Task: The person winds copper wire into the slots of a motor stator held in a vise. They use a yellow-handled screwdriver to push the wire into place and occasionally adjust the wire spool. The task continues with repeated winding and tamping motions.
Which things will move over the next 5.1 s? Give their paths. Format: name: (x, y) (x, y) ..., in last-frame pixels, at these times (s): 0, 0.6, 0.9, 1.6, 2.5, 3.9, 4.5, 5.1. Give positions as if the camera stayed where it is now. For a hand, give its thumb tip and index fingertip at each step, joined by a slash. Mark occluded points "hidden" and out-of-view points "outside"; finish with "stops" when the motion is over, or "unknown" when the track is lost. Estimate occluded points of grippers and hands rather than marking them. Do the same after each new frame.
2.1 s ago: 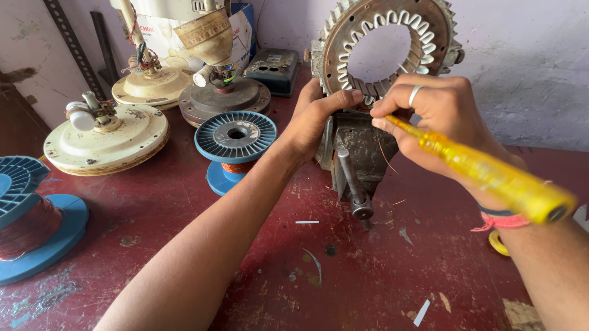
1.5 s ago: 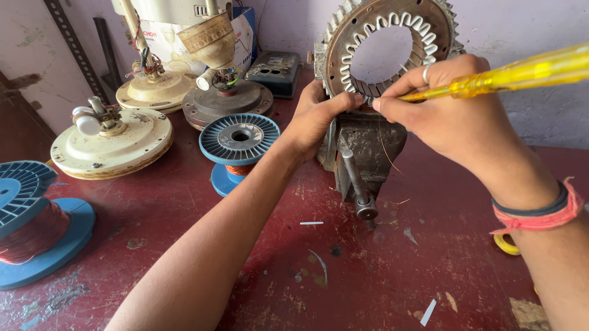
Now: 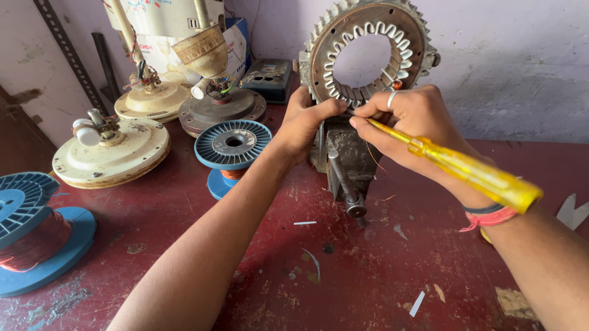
yellow-handled screwdriver: (437, 154) (485, 71) (472, 70) (474, 161) (363, 173) (392, 143) (470, 85) (417, 146)
left hand: (340, 104)/(335, 90) (345, 103)/(338, 87) (345, 105)/(334, 87) (344, 108)/(332, 87) (344, 107)/(334, 89) (348, 107)/(335, 86) (356, 110)/(335, 86) (351, 111)/(334, 91)
right hand: (357, 122)/(359, 115) (376, 101)/(366, 96) (360, 105)/(359, 105) (409, 78)/(395, 70) (358, 117)/(358, 111) (401, 103)/(392, 93) (455, 123)/(444, 123) (423, 164)/(417, 172)

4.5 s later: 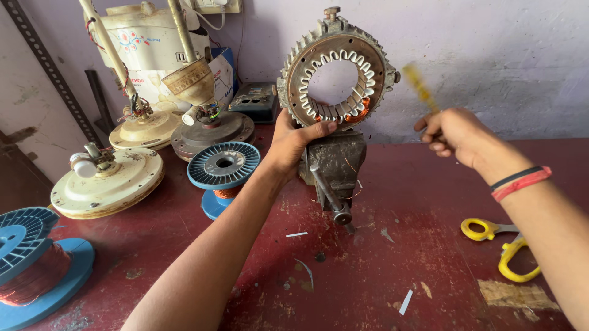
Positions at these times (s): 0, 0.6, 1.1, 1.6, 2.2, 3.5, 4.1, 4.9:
yellow-handled screwdriver: (427, 97) (390, 154) (383, 187) stops
thin copper wire strand: (351, 167) (351, 167) (351, 167) (349, 161) (330, 183) (325, 184) (322, 188) (329, 162)
left hand: (332, 125)/(313, 104) (329, 126)/(313, 108) (328, 126)/(311, 108) (328, 126)/(312, 108) (328, 126)/(313, 106) (331, 129)/(325, 107) (276, 137)/(278, 117) (328, 145)/(329, 136)
right hand: (429, 129)/(419, 130) (404, 169)/(400, 177) (400, 166)/(412, 157) (344, 168)/(339, 160) (313, 281)/(329, 280) (326, 273)/(338, 274) (342, 309)/(375, 305) (335, 215)/(386, 216)

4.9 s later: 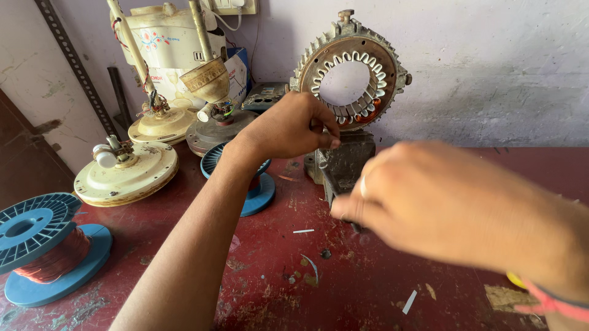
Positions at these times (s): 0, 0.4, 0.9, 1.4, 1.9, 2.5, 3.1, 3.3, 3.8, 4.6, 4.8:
thin copper wire strand: (336, 161) (344, 133) (348, 129) (348, 127) (349, 129) (341, 127) (350, 149) (351, 148) (352, 156) (361, 162) (359, 166)
left hand: (335, 145)/(337, 136) (326, 128)/(322, 122) (281, 91)/(286, 84) (279, 64)/(328, 87) (292, 66)/(329, 81) (289, 63)/(331, 82) (284, 69)/(329, 88) (279, 64)/(324, 80) (285, 67)/(321, 86) (297, 78)/(320, 85) (298, 82)/(321, 90)
right hand: (340, 210)/(389, 213) (360, 110)/(371, 111) (354, 116)/(356, 114) (349, 126)/(363, 110) (346, 127)/(360, 117) (335, 135)/(342, 108) (343, 136)/(349, 132) (349, 136)/(351, 131) (341, 141)/(330, 129) (357, 145)/(350, 142) (350, 153)/(346, 150)

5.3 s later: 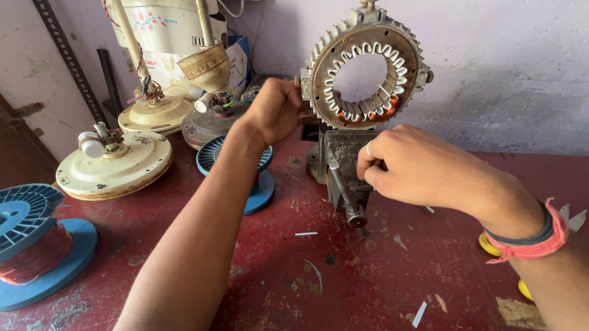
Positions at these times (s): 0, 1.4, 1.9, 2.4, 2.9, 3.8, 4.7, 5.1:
small blue spool of copper wire: (230, 173) (230, 173) (230, 173) (230, 173) (230, 173) (248, 155) (197, 107) (177, 65)
thin copper wire strand: (363, 165) (347, 167) (358, 128) (349, 152) (344, 166) (354, 152) (359, 181) (364, 182)
left hand: (306, 91)/(326, 82) (346, 129)/(345, 96) (347, 129)/(352, 104) (346, 126)/(347, 102) (343, 125)/(334, 85) (251, 120)/(234, 111) (183, 76)/(174, 53) (151, 35)/(141, 17)
right hand: (375, 170)/(363, 178) (363, 206)/(340, 199) (382, 109)/(390, 116) (352, 175)/(363, 180) (353, 200)/(359, 203) (361, 163)/(362, 160) (369, 218)/(364, 219) (384, 230)/(362, 213)

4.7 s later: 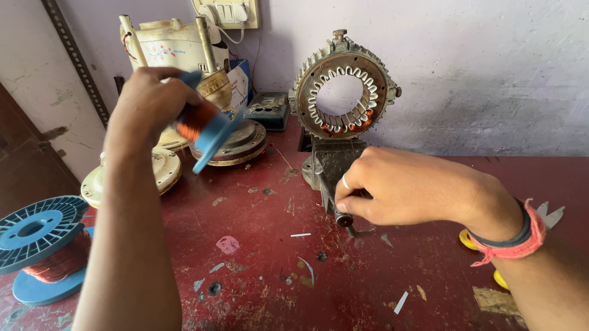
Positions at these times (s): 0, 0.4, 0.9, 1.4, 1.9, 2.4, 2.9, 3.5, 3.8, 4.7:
small blue spool of copper wire: (200, 122) (184, 90) (234, 78) (256, 61) (205, 104) (223, 189) stops
thin copper wire strand: (335, 179) (341, 181) (341, 174) (340, 167) (340, 160) (348, 187) (349, 200) (367, 143) (348, 134) (358, 115)
left hand: (189, 97)/(182, 78) (163, 66)/(154, 51) (215, 44)/outside (227, 22)/outside (183, 68)/(182, 37) (226, 183)/(245, 145) (263, 212)/(257, 164) (289, 161)/(255, 159) (267, 77)/(274, 71) (262, 73)/(316, 77)
right hand: (343, 210)/(342, 212) (357, 220)/(341, 208) (299, 172)/(317, 100) (301, 167)/(322, 133) (340, 167)/(351, 166) (354, 208)/(362, 201) (360, 226)/(349, 215) (378, 148)/(387, 142) (355, 143)/(359, 130) (366, 118)/(376, 123)

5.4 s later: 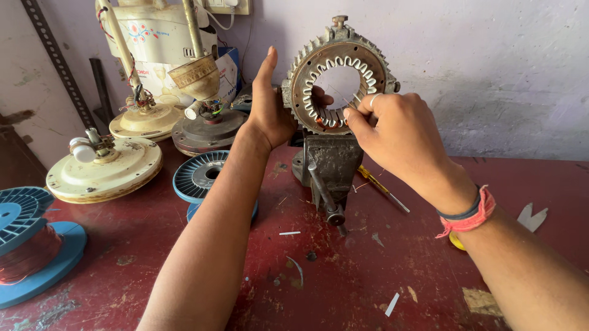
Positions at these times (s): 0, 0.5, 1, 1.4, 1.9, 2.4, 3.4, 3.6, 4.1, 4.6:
thin copper wire strand: (343, 106) (333, 125) (322, 125) (325, 125) (322, 129) (323, 125) (342, 126) (341, 127) (340, 129) (336, 134)
left hand: (266, 49)/(319, 78) (274, 51)/(324, 81) (276, 50)/(325, 68) (283, 52)/(325, 79) (275, 53)/(320, 79) (278, 68)/(307, 85) (278, 54)/(314, 83) (281, 56)/(316, 79) (280, 58)/(308, 75) (281, 58)/(305, 75)
right hand: (347, 111)/(360, 123) (335, 130)/(340, 127) (323, 132)/(324, 120) (328, 127)/(328, 126) (326, 134)/(326, 131) (325, 129)/(325, 129) (348, 125)/(353, 137) (349, 124)/(356, 143) (341, 128)/(350, 146) (336, 135)/(350, 155)

